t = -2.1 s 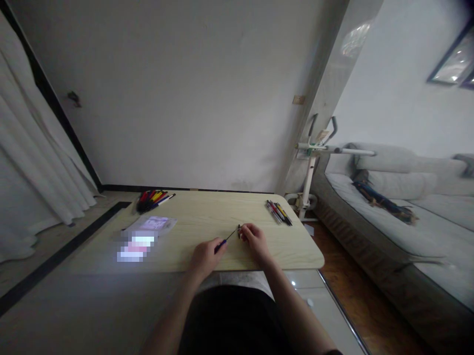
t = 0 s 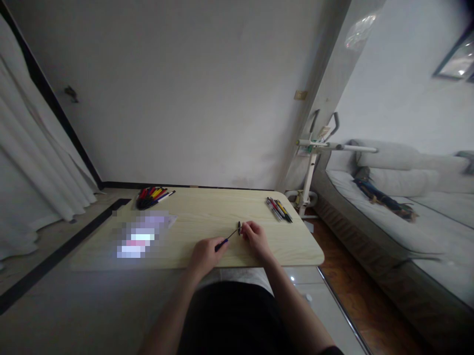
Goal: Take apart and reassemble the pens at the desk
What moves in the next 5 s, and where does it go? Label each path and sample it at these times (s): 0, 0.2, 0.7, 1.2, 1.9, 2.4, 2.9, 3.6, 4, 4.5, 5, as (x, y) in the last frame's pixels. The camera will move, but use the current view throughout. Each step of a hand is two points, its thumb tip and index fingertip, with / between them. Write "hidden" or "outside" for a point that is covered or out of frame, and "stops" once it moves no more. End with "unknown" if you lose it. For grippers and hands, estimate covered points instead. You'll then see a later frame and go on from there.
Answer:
blue pen barrel with ink refill: (221, 244) (222, 244) (222, 244) (222, 244) (220, 241) (220, 236) (220, 239) (219, 238) stops
left hand: (229, 244)/(229, 245) (229, 245)/(229, 244) (229, 244)/(228, 246) (228, 244)/(228, 246) (226, 242)/(229, 238) (222, 238)/(225, 233) (223, 240)/(227, 237) (222, 240)/(226, 237) (217, 238)/(220, 235) stops
right hand: (245, 224)/(243, 231) (245, 224)/(243, 232) (244, 225)/(242, 232) (243, 226)/(240, 229) (242, 226)/(240, 230) (240, 229)/(239, 233) (237, 232)/(236, 236) (250, 223)/(245, 228) (243, 224)/(246, 227) (242, 230)/(243, 230) (249, 232)/(247, 231)

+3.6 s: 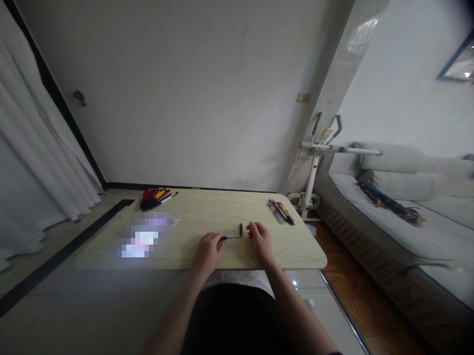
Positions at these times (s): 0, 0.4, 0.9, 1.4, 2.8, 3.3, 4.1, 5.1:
black pen grip section: (241, 230) (241, 230) (239, 229) (243, 232) (243, 236) (240, 238) (238, 241) (236, 240)
right hand: (252, 225)/(247, 230) (245, 226)/(248, 229) (244, 232)/(245, 232) (251, 234)/(249, 233) (252, 237)/(248, 235) (249, 241)/(246, 238) (247, 244)/(244, 241) (245, 243)/(241, 240)

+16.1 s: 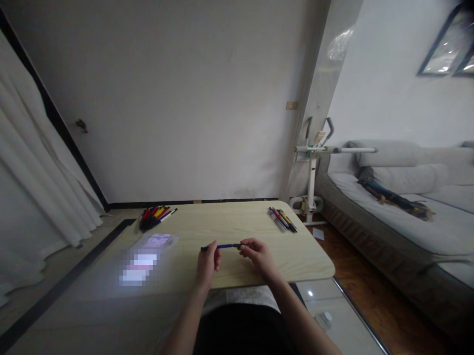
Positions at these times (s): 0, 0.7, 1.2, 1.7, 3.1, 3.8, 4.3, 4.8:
right hand: (243, 249)/(241, 245) (244, 249)/(243, 250) (245, 247)/(244, 254) (244, 249)/(245, 260) (246, 249)/(241, 248) (245, 248)/(242, 252) (245, 246)/(244, 259) (244, 250)/(243, 258)

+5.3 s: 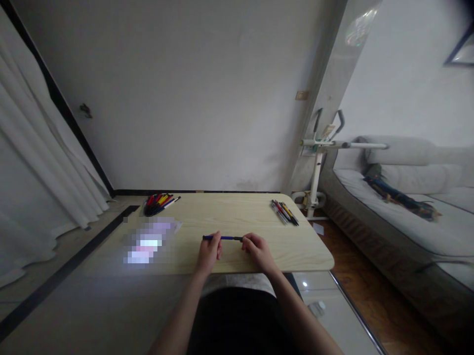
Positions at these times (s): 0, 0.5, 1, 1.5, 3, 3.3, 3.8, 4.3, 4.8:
right hand: (245, 240)/(243, 246) (246, 237)/(243, 249) (246, 239)/(241, 236) (246, 238)/(245, 237) (245, 238)/(242, 239) (246, 237)/(244, 242) (247, 236)/(245, 247) (243, 239)/(241, 244) (245, 239)/(245, 242)

